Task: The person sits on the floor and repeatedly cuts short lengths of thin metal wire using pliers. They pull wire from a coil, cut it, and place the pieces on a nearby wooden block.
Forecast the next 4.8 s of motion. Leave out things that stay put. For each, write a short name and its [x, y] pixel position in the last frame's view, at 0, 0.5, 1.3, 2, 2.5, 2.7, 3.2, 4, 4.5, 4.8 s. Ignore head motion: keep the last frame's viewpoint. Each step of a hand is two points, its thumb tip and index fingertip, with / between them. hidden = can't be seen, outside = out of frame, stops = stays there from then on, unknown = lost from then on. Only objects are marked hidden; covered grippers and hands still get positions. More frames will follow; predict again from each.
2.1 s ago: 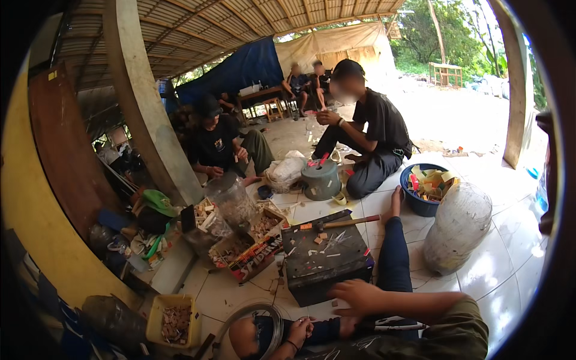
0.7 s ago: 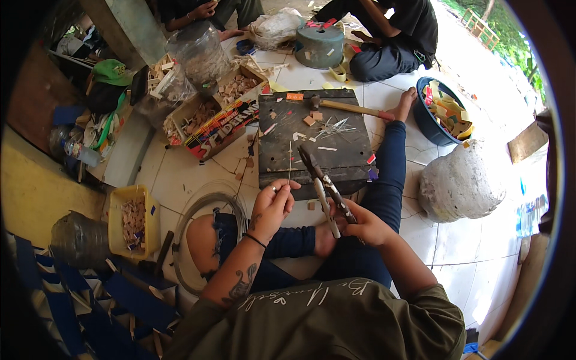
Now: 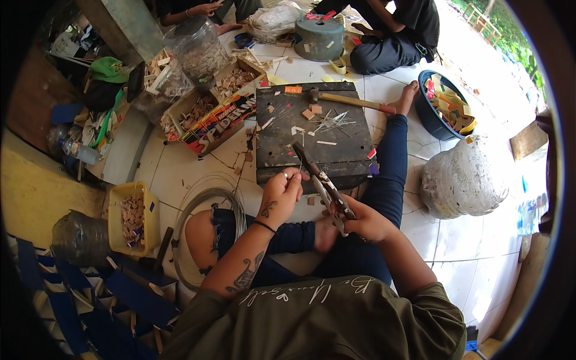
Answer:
metal pliers with white handles: [320, 181] [325, 175] [323, 177] [331, 168] [317, 186] [313, 189] [308, 189] [314, 181] [322, 173] [311, 192]
short length of thin wire: [301, 162] [304, 167] [300, 176] [295, 169] [291, 166] [292, 168] [289, 171] [295, 166] [288, 166] [277, 165]
left hand: [299, 175]/[307, 180] [296, 183]/[303, 189] [295, 195]/[303, 200] [292, 188]/[298, 193] [286, 186]/[297, 190] [288, 188]/[298, 193] [288, 186]/[296, 190] [293, 176]/[300, 183] [286, 179]/[295, 174] [274, 181]/[281, 176]
right hand: [345, 227]/[329, 202] [339, 216]/[329, 205] [333, 214]/[329, 205] [344, 208]/[328, 188] [339, 229]/[322, 202] [340, 234]/[321, 206] [326, 231]/[315, 225] [328, 217]/[329, 202] [341, 215]/[323, 190] [333, 238]/[316, 210]

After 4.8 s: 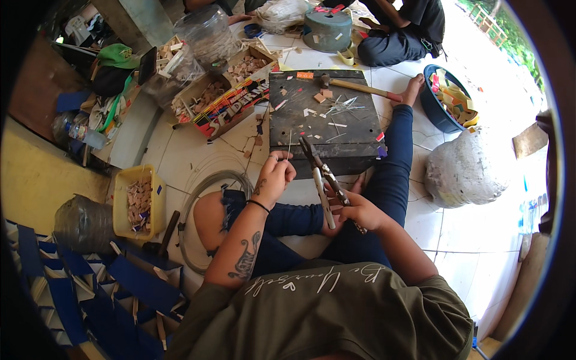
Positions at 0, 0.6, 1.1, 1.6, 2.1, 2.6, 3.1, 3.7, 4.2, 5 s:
metal pliers with white handles: [321, 173] [310, 175] [308, 173] [339, 167] [355, 232] stops
coil of silver wire: [217, 221] [217, 221] [217, 221] [217, 221] [217, 221] [217, 221] [218, 224] [226, 220] [223, 217] [238, 214]
left hand: [286, 160]/[292, 156] [288, 157]/[289, 159] [289, 156]/[290, 158] [283, 163]/[284, 163] [289, 228]/[291, 221] [244, 259]/[235, 250] [200, 272]/[197, 270] [207, 264]/[205, 262] [211, 264]/[207, 259] [192, 251]/[199, 245]
right hand: [343, 217]/[326, 190] [330, 210]/[319, 186] [321, 209]/[321, 195] [352, 209]/[349, 187] [388, 248]/[387, 213] [234, 279]/[221, 274] [229, 244]/[229, 257] [252, 194]/[251, 187] [216, 265]/[216, 258] [214, 263]/[215, 259]

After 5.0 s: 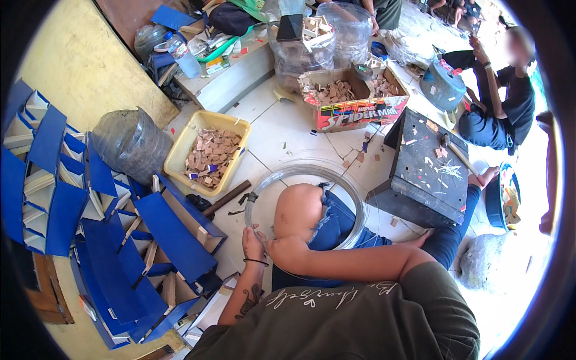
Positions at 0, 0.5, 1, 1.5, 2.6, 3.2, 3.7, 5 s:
coil of silver wire: [304, 211] [306, 209] [305, 214] [300, 222] [290, 222] [292, 215] stops
long strand of thin wire: hidden hidden hidden [367, 196] [441, 216] [469, 249] [440, 236] [434, 204]
left hand: [246, 227]/[255, 224] [248, 232]/[258, 230] [248, 233]/[257, 230] [242, 234]/[252, 233] [239, 224]/[243, 226] [288, 236]/[279, 212] [309, 301]/[303, 304] [388, 257]/[379, 267]
right hand: [275, 252]/[276, 249] [269, 248]/[273, 243] [274, 253]/[272, 246] [281, 183]/[286, 179] [452, 100]/[446, 103] [530, 138]/[520, 131] [513, 120]/[509, 126] [447, 123]/[441, 124]

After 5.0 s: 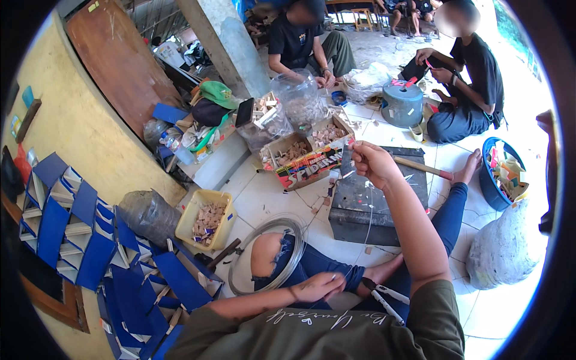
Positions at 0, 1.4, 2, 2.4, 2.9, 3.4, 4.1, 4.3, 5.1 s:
metal pliers with white handles: [383, 293] [383, 293] [383, 293] [383, 296] [380, 295] [401, 277] [394, 232] stops
long strand of thin wire: [370, 220] [350, 211] [357, 223] [332, 209] [334, 214] [349, 210] [371, 217] [373, 222] [375, 228]
left hand: [343, 279]/[339, 291] [348, 247]/[353, 253] [352, 246]/[358, 251] [331, 232]/[336, 235] [332, 234]/[337, 236] [343, 236]/[347, 238] [357, 243]/[362, 247] [359, 245]/[364, 249] [363, 247]/[366, 252]
right hand: [356, 144]/[350, 148] [345, 195]/[337, 202] [354, 191]/[346, 198] [387, 306]/[402, 278] [381, 318]/[393, 295] [412, 305]/[408, 295] [400, 282]/[396, 251] [400, 272]/[396, 256] [405, 271]/[398, 248]

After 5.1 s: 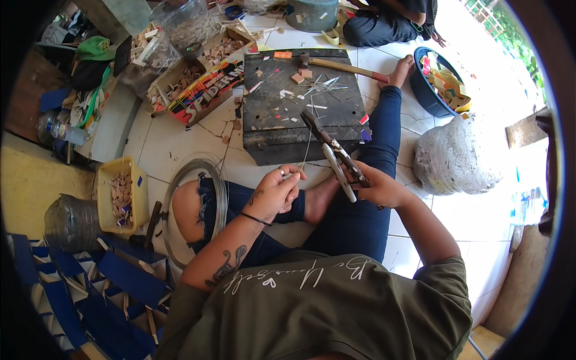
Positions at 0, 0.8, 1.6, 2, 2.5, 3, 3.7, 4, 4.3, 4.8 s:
long strand of thin wire: [308, 147] [308, 151] [308, 145] [297, 138] [300, 131] [302, 130] [303, 148] [304, 147] [303, 147] [294, 135]
left hand: [298, 173]/[304, 179] [299, 172]/[305, 178] [301, 166]/[307, 172] [293, 156]/[298, 161] [298, 147]/[303, 153] [298, 146]/[304, 151] [297, 174]/[306, 180] [298, 172]/[307, 178] [297, 170]/[306, 176] [292, 158]/[303, 164]
right hand: [357, 192]/[341, 165] [346, 196]/[340, 192] [344, 186]/[342, 180] [354, 181]/[339, 154] [346, 193]/[329, 166] [348, 191]/[331, 172] [340, 186]/[334, 177] [342, 184]/[340, 178] [346, 177]/[347, 165] [355, 192]/[332, 164]

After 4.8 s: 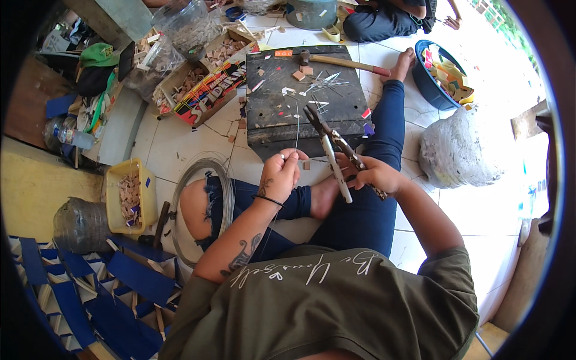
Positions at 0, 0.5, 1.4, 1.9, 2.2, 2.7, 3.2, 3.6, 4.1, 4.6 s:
metal pliers with white handles: [330, 142] [324, 148] [322, 137] [324, 152] [322, 152] [322, 145] [320, 138] [323, 151] [318, 153] [320, 143]
right hand: [359, 186]/[336, 158] [355, 189]/[334, 172] [340, 177]/[334, 164] [355, 195]/[330, 166] [350, 195]/[332, 186] [338, 183]/[331, 173] [337, 176]/[334, 166] [347, 193]/[327, 172] [345, 196]/[328, 187] [337, 182]/[331, 172]

